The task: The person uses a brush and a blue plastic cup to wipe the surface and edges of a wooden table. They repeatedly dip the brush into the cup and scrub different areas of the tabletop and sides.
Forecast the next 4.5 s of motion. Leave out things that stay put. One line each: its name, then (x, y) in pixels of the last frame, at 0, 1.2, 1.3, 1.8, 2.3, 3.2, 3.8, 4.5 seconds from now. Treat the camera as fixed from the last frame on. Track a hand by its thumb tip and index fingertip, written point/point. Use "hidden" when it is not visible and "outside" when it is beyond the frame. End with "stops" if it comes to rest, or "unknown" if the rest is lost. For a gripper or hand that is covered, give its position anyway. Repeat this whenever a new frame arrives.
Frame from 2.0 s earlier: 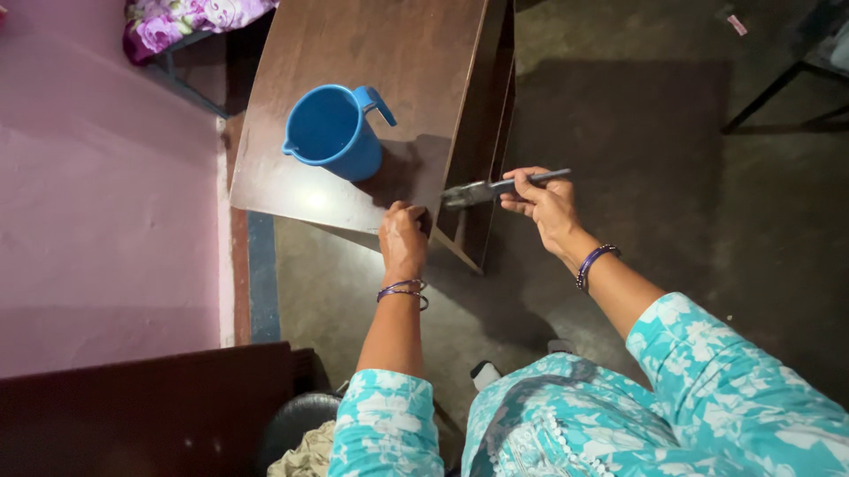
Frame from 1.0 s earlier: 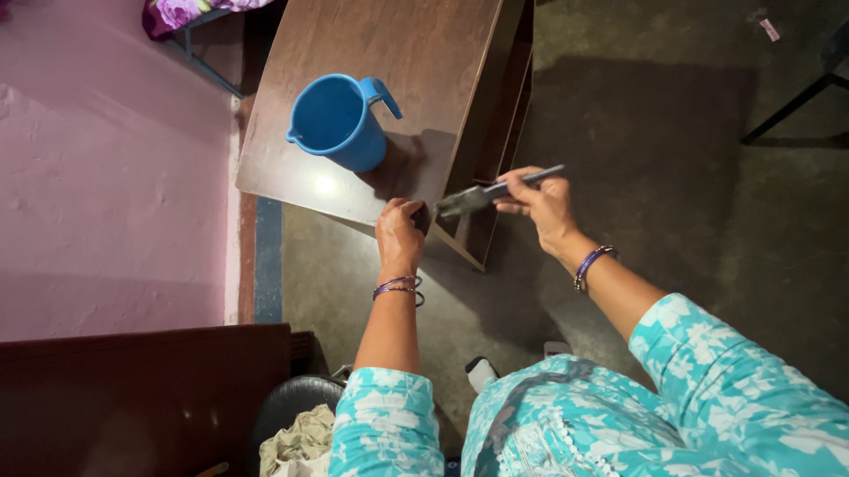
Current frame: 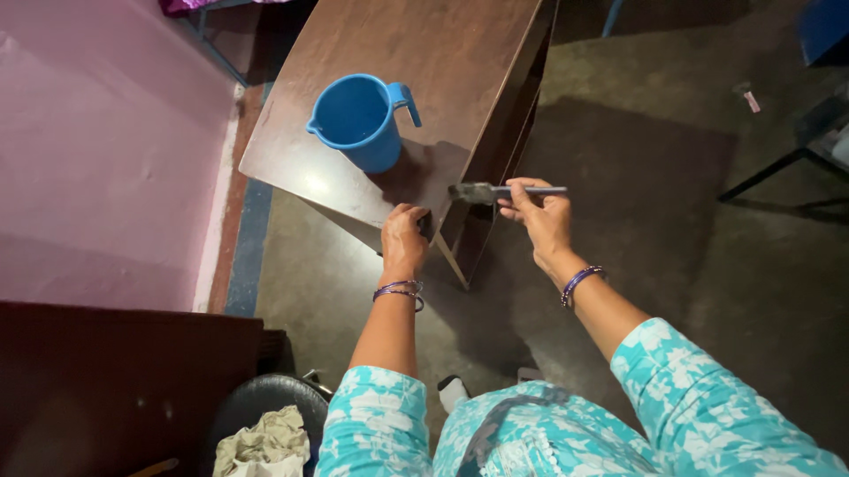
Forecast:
paintbrush with gray handle: (504, 192) (486, 201) (478, 198) (405, 194) (397, 204) (497, 228) (491, 222) (498, 213)
left hand: (413, 230)/(425, 209) (413, 232)/(424, 212) (404, 229)/(416, 207) (341, 215)/(351, 208) (342, 221)/(349, 213) (401, 235)/(408, 228) (406, 234)/(414, 230) (406, 233)/(415, 225)
right hand: (515, 183)/(508, 185) (499, 186)/(494, 191) (492, 182)/(488, 187) (413, 176)/(413, 179) (406, 188)/(406, 190) (515, 214)/(510, 219) (510, 207)/(504, 211) (513, 198)/(506, 204)

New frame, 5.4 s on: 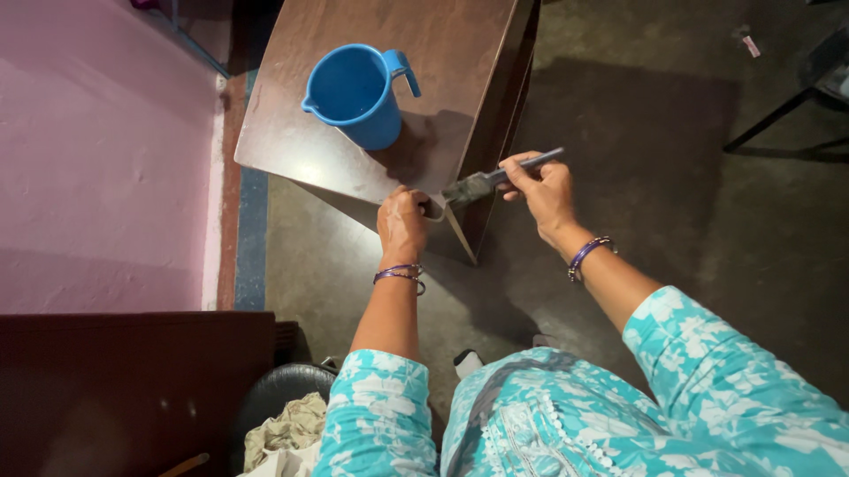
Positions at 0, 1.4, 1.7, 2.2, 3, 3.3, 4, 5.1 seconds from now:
paintbrush with gray handle: (500, 175) (514, 146) (512, 147) (521, 121) (523, 113) (543, 72) (525, 91) (483, 101)
left hand: (419, 206)/(427, 199) (420, 206)/(427, 200) (421, 193)/(423, 189) (431, 186)/(437, 180) (431, 184)/(436, 180) (431, 181)/(436, 173) (435, 187)/(436, 178) (375, 126)/(359, 129)
right hand: (512, 159)/(507, 163) (524, 131)/(519, 135) (527, 129)/(522, 133) (533, 106)/(527, 109) (532, 94)/(527, 101) (548, 60)/(541, 67) (527, 78)/(522, 84) (490, 80)/(486, 90)

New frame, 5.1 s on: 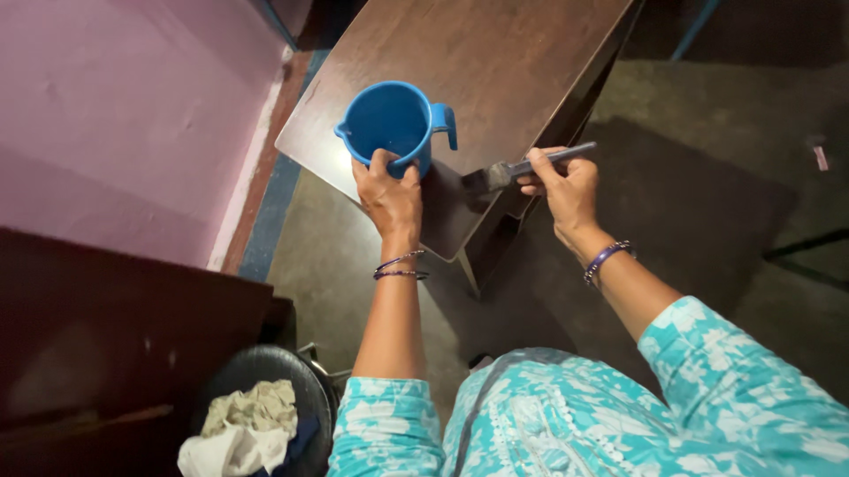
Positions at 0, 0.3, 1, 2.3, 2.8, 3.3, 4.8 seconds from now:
paintbrush with gray handle: (524, 167) (512, 181) (507, 205) (493, 204) (508, 186) (516, 176) (591, 111)
blue plastic mug: (390, 130) (371, 175) (368, 277) (373, 263) (378, 246) (376, 251) (449, 99)
left hand: (412, 163)/(396, 163) (403, 207)/(387, 210) (406, 306)/(395, 311) (408, 294)/(395, 298) (418, 273)/(405, 277) (415, 277)/(403, 282) (477, 125)/(464, 126)
right hand: (535, 151)/(530, 158) (521, 163)/(516, 170) (507, 185)/(506, 193) (490, 187)/(491, 194) (505, 169)/(507, 177) (514, 157)/(517, 165) (602, 94)/(594, 102)

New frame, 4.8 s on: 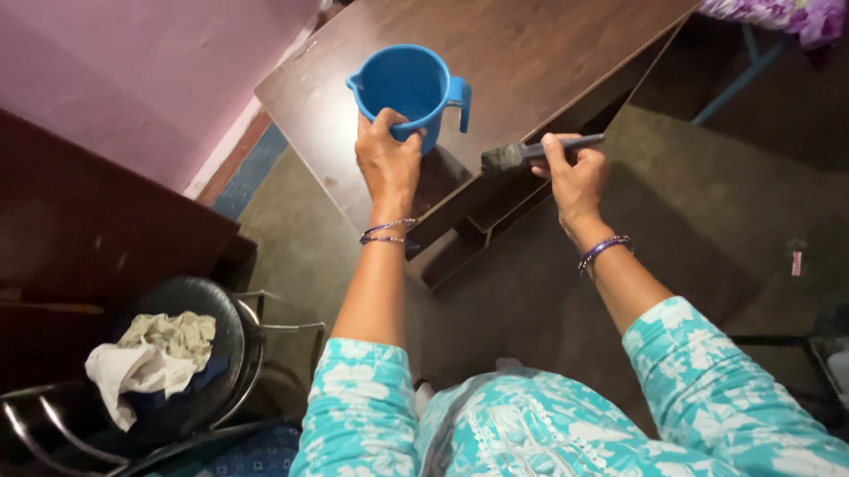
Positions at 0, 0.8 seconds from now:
paintbrush with gray handle: (537, 150) (545, 126)
blue plastic mug: (403, 95) (459, 25)
left hand: (417, 129)/(403, 126) (469, 61)/(461, 53)
right hand: (550, 136)/(543, 141) (554, 115)/(544, 120)

